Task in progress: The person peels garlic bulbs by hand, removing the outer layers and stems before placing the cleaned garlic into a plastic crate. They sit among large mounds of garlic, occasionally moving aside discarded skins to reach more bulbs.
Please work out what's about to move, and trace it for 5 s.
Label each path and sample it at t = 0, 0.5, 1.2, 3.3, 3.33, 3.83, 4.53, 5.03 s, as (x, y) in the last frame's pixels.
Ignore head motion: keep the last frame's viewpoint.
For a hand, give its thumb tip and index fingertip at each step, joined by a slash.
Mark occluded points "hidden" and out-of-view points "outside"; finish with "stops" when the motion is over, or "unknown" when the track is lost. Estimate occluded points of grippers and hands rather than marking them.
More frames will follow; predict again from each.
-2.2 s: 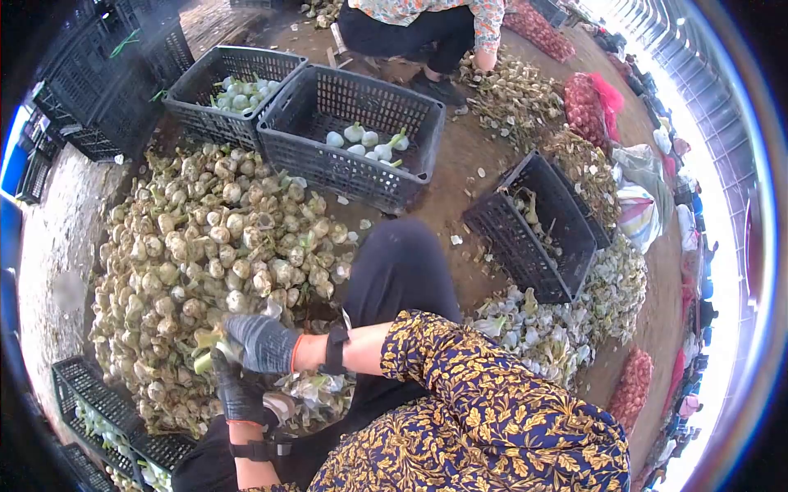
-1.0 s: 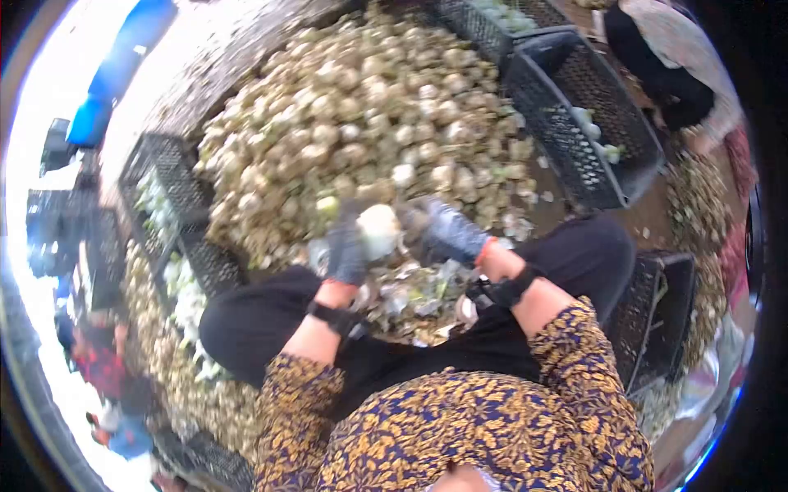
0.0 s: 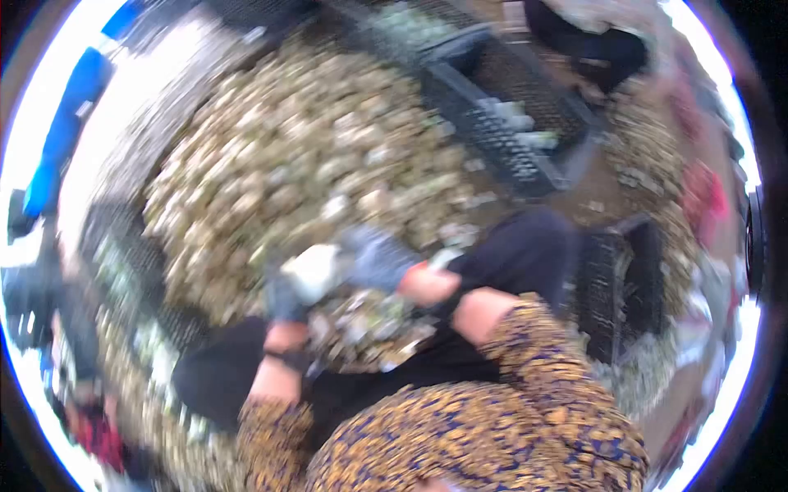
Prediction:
large garlic bulb with green stem: (313, 271) (272, 265) (339, 269) (293, 262) (297, 264) (305, 266) (555, 97) (531, 120)
left hand: (308, 257)/(328, 250) (259, 253)/(289, 243) (303, 259)/(310, 259) (303, 263)/(292, 247) (290, 261)/(287, 249) (273, 249)/(295, 245) (430, 158)/(432, 159) (296, 203)/(283, 185)
right hand: (340, 264)/(343, 249) (348, 209)/(336, 212) (326, 273)/(328, 268) (338, 307)/(350, 297) (339, 303)/(350, 291) (349, 335)/(347, 321) (368, 318)/(360, 316) (360, 313)/(360, 302)

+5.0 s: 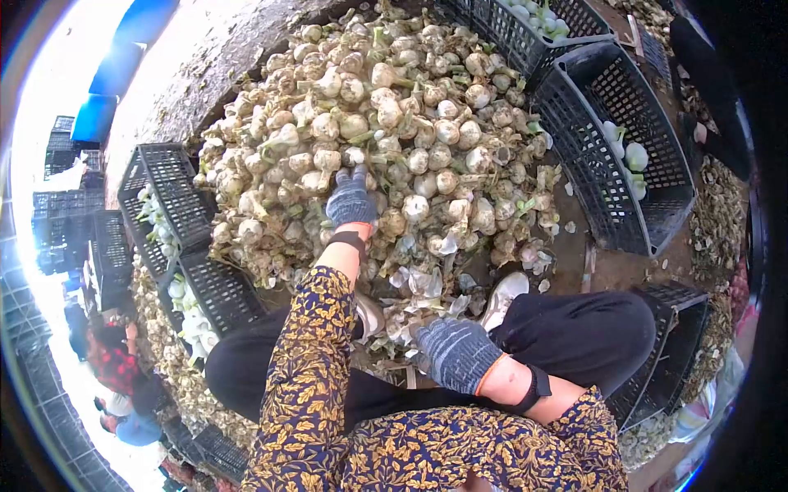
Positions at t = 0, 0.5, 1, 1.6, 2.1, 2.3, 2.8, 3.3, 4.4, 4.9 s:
small garlic bulb with green stem: (355, 157) (377, 218) (407, 292) (406, 290) (414, 279) (405, 273) (412, 268) (369, 260) (398, 300) (389, 275)
left hand: (374, 193)/(361, 169) (391, 215)/(377, 194) (396, 304)/(391, 278) (394, 298)/(391, 275) (403, 290)/(396, 262) (401, 280)/(401, 258) (386, 272)/(408, 260) (342, 257)/(363, 248) (379, 279)/(388, 270) (367, 261)/(380, 252)
right hand: (422, 351)/(425, 336) (428, 289)/(428, 270) (425, 297)/(420, 293) (423, 306)/(426, 294) (436, 282)/(438, 262) (439, 276)/(442, 258) (437, 274)/(438, 262) (461, 276)/(457, 262) (423, 304)/(431, 283) (461, 262)/(461, 245)

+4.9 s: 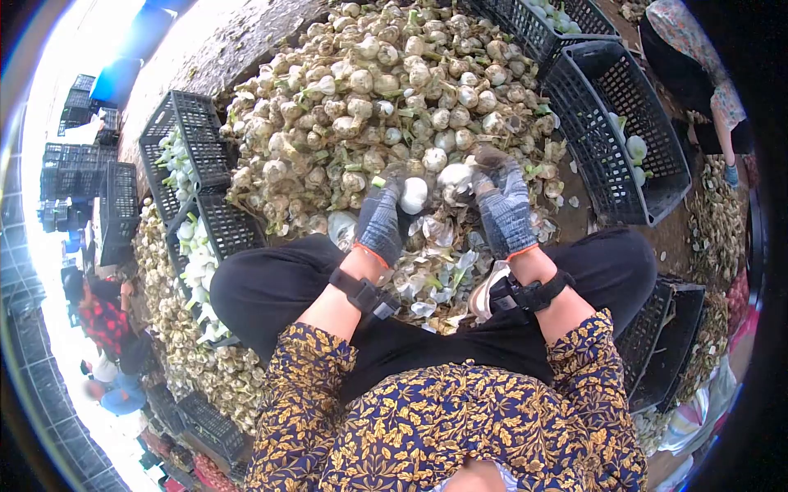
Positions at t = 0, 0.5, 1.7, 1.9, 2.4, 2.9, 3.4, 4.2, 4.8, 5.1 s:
garlic bulb with long stem: hidden hidden (423, 158) (424, 173) (427, 215) (429, 203) (434, 206) (430, 209) stops
left hand: (397, 174)/(408, 170) (407, 156)/(416, 163) (429, 141)/(417, 140) (459, 179)/(443, 176) (408, 182)/(430, 182) (414, 201)/(409, 175) (417, 210)/(422, 179) (414, 200)/(416, 180) (403, 182)/(424, 185) (412, 191)/(421, 187)
right hand: (481, 174)/(482, 159) (445, 279)/(458, 267) (450, 200)/(464, 166) (452, 205)/(464, 178) (454, 211)/(449, 194) (440, 199)/(442, 191) (450, 215)/(445, 202) (456, 216)/(445, 203) (452, 215)/(445, 201) (453, 211)/(454, 195)

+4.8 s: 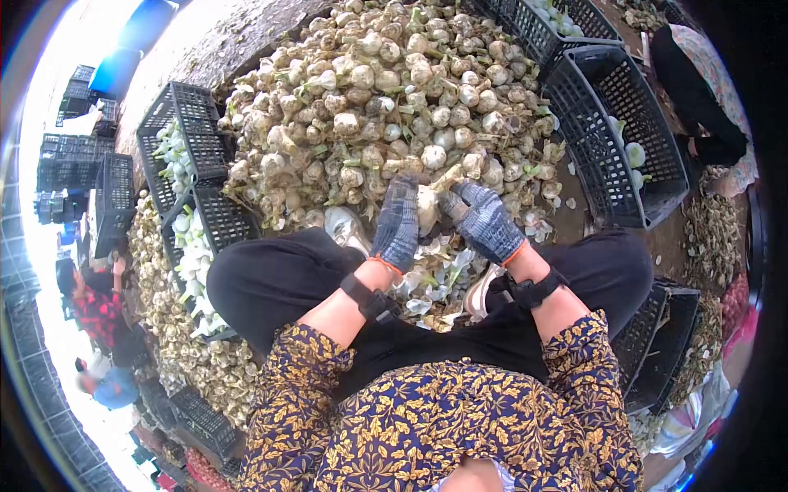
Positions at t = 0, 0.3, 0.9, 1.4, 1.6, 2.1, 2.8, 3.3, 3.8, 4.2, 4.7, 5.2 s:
garlic bulb with long stem: (427, 207) (429, 207) (434, 201) (439, 201) (427, 199) (405, 198) (423, 221) (426, 223) (413, 192) (400, 197) (419, 208) (401, 195)
left hand: (403, 177)/(423, 181) (412, 187)/(420, 183) (425, 184)/(431, 178) (437, 194)/(436, 187) (417, 178)/(426, 181) (385, 172)/(402, 178) (417, 189)/(427, 188) (420, 189)/(430, 189) (400, 174)/(407, 175) (371, 169)/(393, 174) (406, 175)/(414, 178) (373, 165)/(397, 170)
right hand: (451, 212)/(445, 197) (452, 208)/(454, 192) (461, 188)/(462, 176) (468, 193)/(469, 182) (477, 180)/(470, 173) (440, 230)/(442, 211) (437, 215)/(439, 212) (443, 217)/(452, 200) (473, 179)/(473, 164) (436, 209)/(438, 202) (440, 199)/(433, 208) (458, 195)/(459, 192)

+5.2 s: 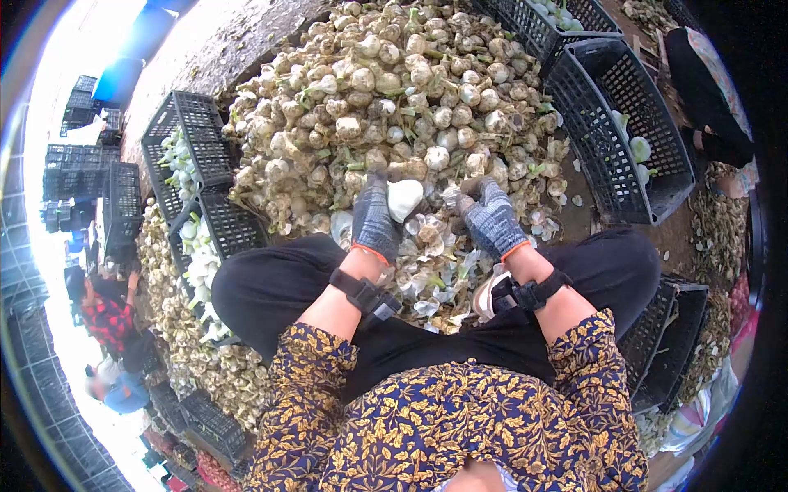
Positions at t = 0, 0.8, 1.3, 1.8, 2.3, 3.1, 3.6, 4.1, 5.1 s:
garlic bulb with long stem: (404, 198) (650, 156) hidden hidden hidden hidden hidden hidden hidden
garlic bulb with green stem: hidden hidden hidden (441, 166) (444, 197) (437, 197) (434, 203) (434, 200) (441, 193)
left hand: (374, 169)/(398, 173) (500, 152)/(490, 142) (446, 171)/(439, 139) (427, 156)/(426, 134) (423, 200)/(428, 168) (421, 186)/(422, 169) (412, 188)/(418, 179) (410, 171)/(434, 182) (445, 182)/(446, 178)
right hand: (460, 197)/(462, 194) (456, 270)/(461, 260) (444, 256)/(452, 247) (464, 177)/(457, 178) (453, 203)/(453, 205) (455, 205)/(457, 193) (459, 212)/(452, 199) (457, 210)/(454, 195) (459, 188)/(462, 176)

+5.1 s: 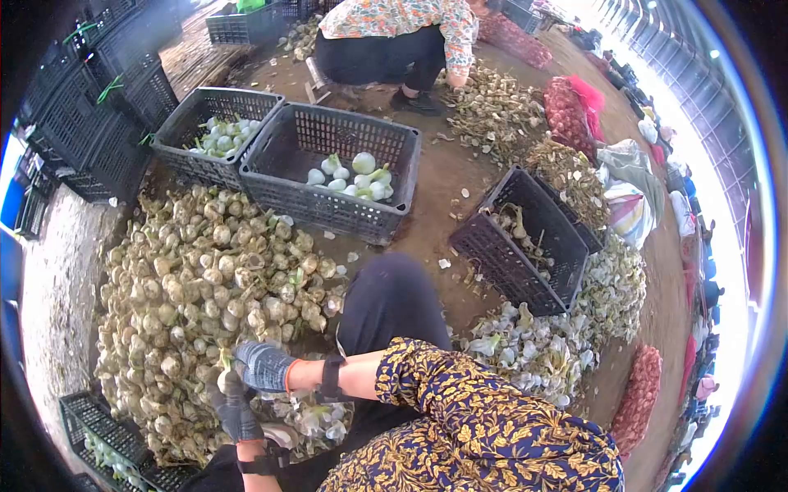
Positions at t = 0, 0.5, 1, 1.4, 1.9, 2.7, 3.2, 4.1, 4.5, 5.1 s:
garlic bulb with green stem: (228, 380) (228, 383) (240, 390) (244, 383) (210, 384) (262, 367) (269, 354) (263, 341) (259, 331) (277, 328)
left hand: (217, 377)/(224, 367) (215, 380)/(227, 366) (231, 389)/(245, 385) (226, 374)/(243, 365) (183, 374)/(198, 371) (241, 350)/(254, 344) (247, 343)/(256, 329) (241, 319)/(261, 312) (226, 316)/(251, 309) (245, 310)/(275, 306)
right hand: (235, 366)/(233, 354) (231, 368)/(234, 364) (240, 370)/(243, 358) (250, 371)/(249, 361) (260, 339)/(259, 328) (260, 358)/(273, 356) (279, 355)/(283, 345) (280, 317)/(284, 308) (296, 373)/(295, 366) (289, 332)/(293, 327)

